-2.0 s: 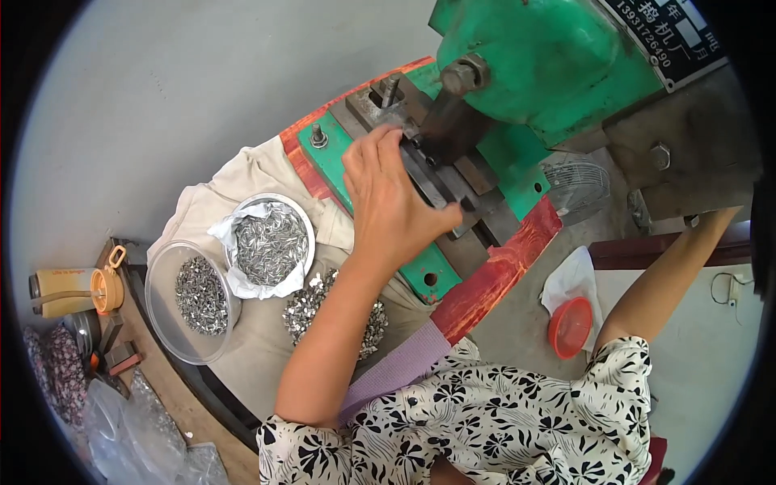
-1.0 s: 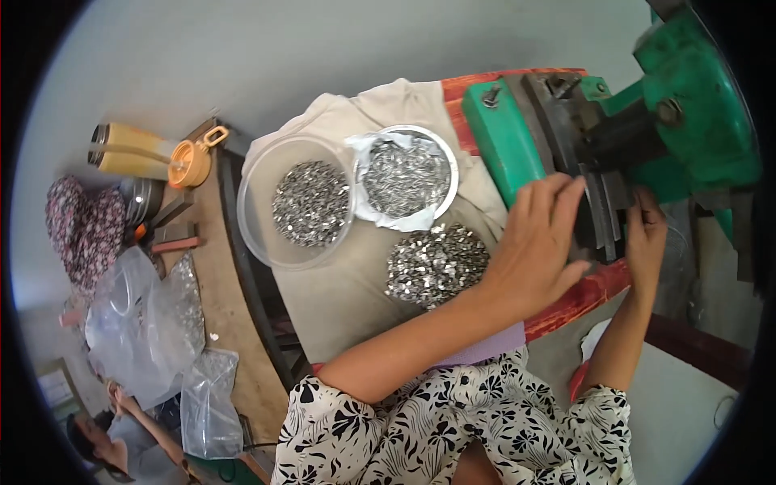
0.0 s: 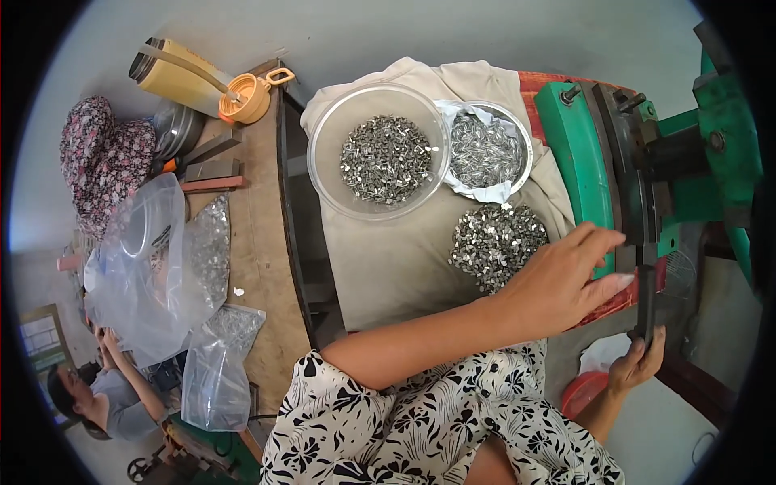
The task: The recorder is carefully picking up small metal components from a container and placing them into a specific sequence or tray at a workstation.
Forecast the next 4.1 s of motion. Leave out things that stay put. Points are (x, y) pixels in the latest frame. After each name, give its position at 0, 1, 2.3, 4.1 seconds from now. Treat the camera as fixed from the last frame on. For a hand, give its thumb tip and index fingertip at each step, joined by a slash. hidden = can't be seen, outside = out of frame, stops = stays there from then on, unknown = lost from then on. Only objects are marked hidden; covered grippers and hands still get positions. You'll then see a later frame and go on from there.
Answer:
slotted dark metal jig bar: (643, 289) (379, 97) (429, 290) (428, 289)
plain dark metal bar: (651, 289) (459, 163) (572, 296) (568, 297)
left hand: (617, 286)/(613, 247) (348, 130)/(346, 110) (406, 285)/(394, 296) (406, 281)/(390, 282)
right hand: (638, 337)/(640, 325) (488, 173)/(493, 152) (587, 295)/(597, 285) (465, 335)/(468, 328)

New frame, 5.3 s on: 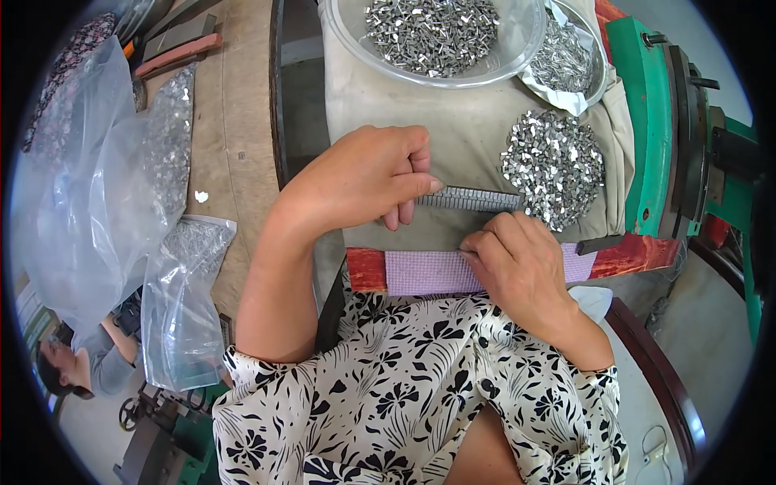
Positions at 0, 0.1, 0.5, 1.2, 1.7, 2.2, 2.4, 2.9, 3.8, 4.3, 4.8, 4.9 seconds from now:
slotted dark metal jig bar: (466, 199) (466, 199) (465, 200) (458, 199) (467, 203) (495, 254) (489, 255) stops
left hand: (435, 184)/(411, 183) (435, 184)/(411, 183) (434, 186)/(411, 183) (427, 215)/(426, 180) (427, 219)/(431, 193) (476, 265)/(474, 249) (480, 235)/(487, 212) (469, 230)/(485, 208) (451, 221)/(456, 209) (453, 215)/(461, 202) (451, 214)/(459, 203) (445, 216)/(455, 205)
right hand: (472, 257)/(473, 248) (470, 255)/(473, 247) (473, 268)/(470, 253) (504, 204)/(511, 173) (494, 225)/(495, 196) (522, 275)/(532, 250) (533, 244)/(542, 213) (543, 243)/(545, 223) (524, 225)/(527, 216) (491, 217)/(495, 208) (496, 260)/(503, 249) (505, 244)/(508, 232)

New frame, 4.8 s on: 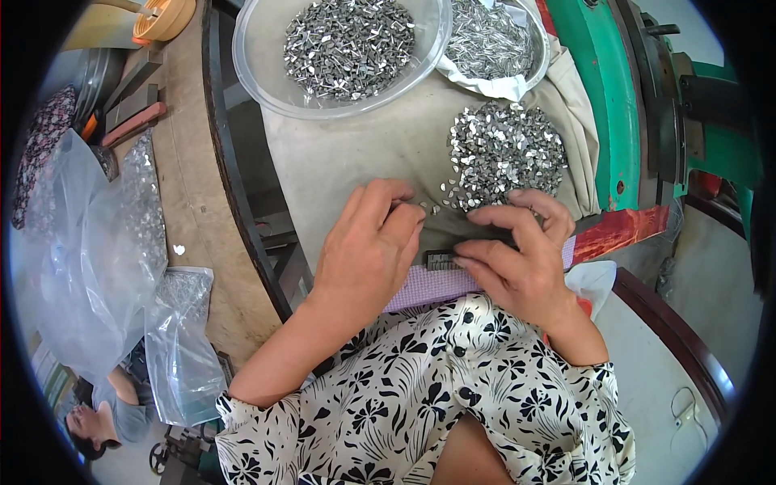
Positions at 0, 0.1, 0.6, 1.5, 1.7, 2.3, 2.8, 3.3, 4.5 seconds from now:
left hand: (410, 228)/(414, 216) (403, 230)/(409, 218) (395, 228)/(404, 215) (407, 220)/(406, 208) (408, 217)/(407, 206) (425, 272)/(425, 260) (427, 277)/(425, 263) (429, 280)/(428, 260) (433, 284)/(432, 260)
right hand: (465, 264)/(468, 253) (472, 247)/(470, 235) (473, 222)/(466, 209) (469, 255)/(473, 249) (472, 277)/(471, 266) (456, 226)/(459, 220) (457, 275)/(460, 265) (467, 277)/(467, 264) (480, 229)/(476, 218)

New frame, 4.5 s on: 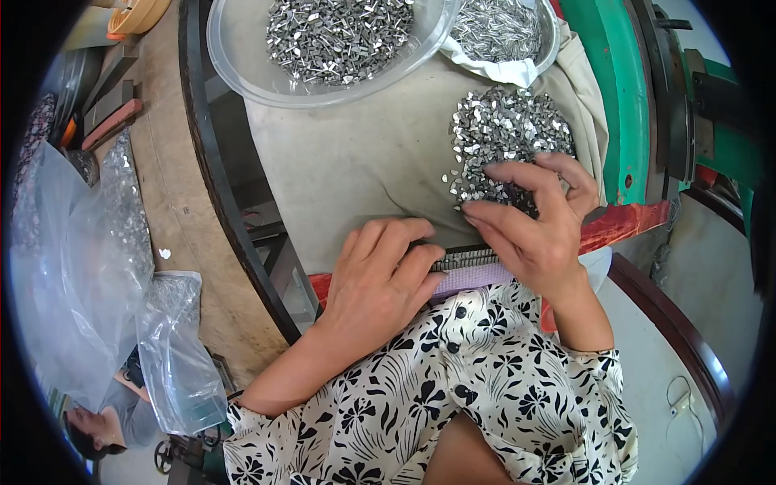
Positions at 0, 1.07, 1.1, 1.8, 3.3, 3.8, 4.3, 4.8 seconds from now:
left hand: (432, 280)/(431, 256) (444, 274)/(443, 264) (445, 274)/(443, 264) (447, 280)/(444, 255) (430, 225)/(441, 209) (445, 218)/(446, 208) (432, 223)/(434, 212) (431, 223)/(428, 219)
right hand: (481, 221)/(478, 210) (482, 265)/(487, 257) (481, 268)/(485, 259) (477, 222)/(471, 214) (485, 238)/(488, 230) (490, 233)/(496, 224) (492, 216)/(491, 213) (480, 265)/(485, 255)

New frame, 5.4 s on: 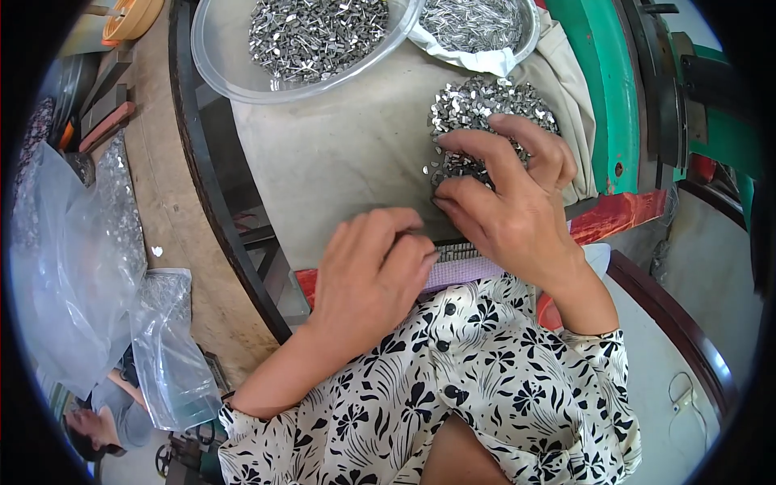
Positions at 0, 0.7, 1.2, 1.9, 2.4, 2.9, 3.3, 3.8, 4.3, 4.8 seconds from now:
left hand: (422, 260)/(420, 249) (399, 228)/(398, 218) (401, 228)/(399, 215) (447, 267)/(447, 254) (450, 272)/(447, 247) (438, 275)/(434, 254) (438, 275)/(432, 257) (451, 269)/(451, 252) (443, 267)/(443, 254) (442, 270)/(442, 255)
right hand: (451, 205)/(452, 193) (472, 270)/(473, 262) (468, 242)/(470, 231) (474, 217)/(476, 210) (486, 245)/(488, 233) (487, 227)/(484, 218) (482, 225)/(486, 214) (484, 259)/(485, 246) (466, 210)/(467, 202) (486, 240)/(492, 233)

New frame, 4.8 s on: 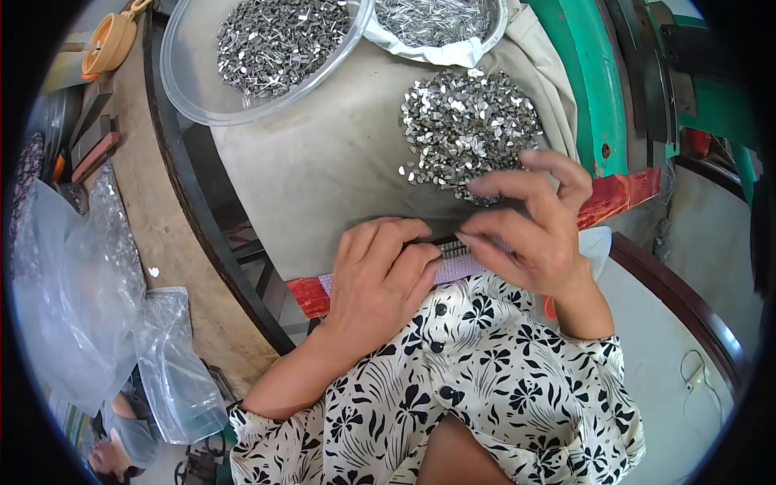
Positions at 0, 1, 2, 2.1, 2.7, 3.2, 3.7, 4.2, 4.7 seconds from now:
slotted dark metal jig bar: (450, 249) (452, 254) (454, 254) (451, 254) (461, 253) (457, 255) (430, 257) stops
left hand: (431, 269)/(429, 255) (433, 271)/(430, 257) (439, 275)/(436, 251) (436, 275)/(432, 252) (446, 269)/(446, 252) (444, 270)/(440, 252) (394, 241)/(392, 226) (401, 195)/(403, 184) (399, 201)/(395, 198)
right hand: (473, 236)/(478, 229) (477, 241)/(481, 236) (475, 275)/(477, 267) (470, 270)/(472, 263) (482, 253)/(482, 242) (449, 205)/(452, 195) (452, 213)/(454, 206) (482, 237)/(488, 228) (480, 265)/(482, 255)

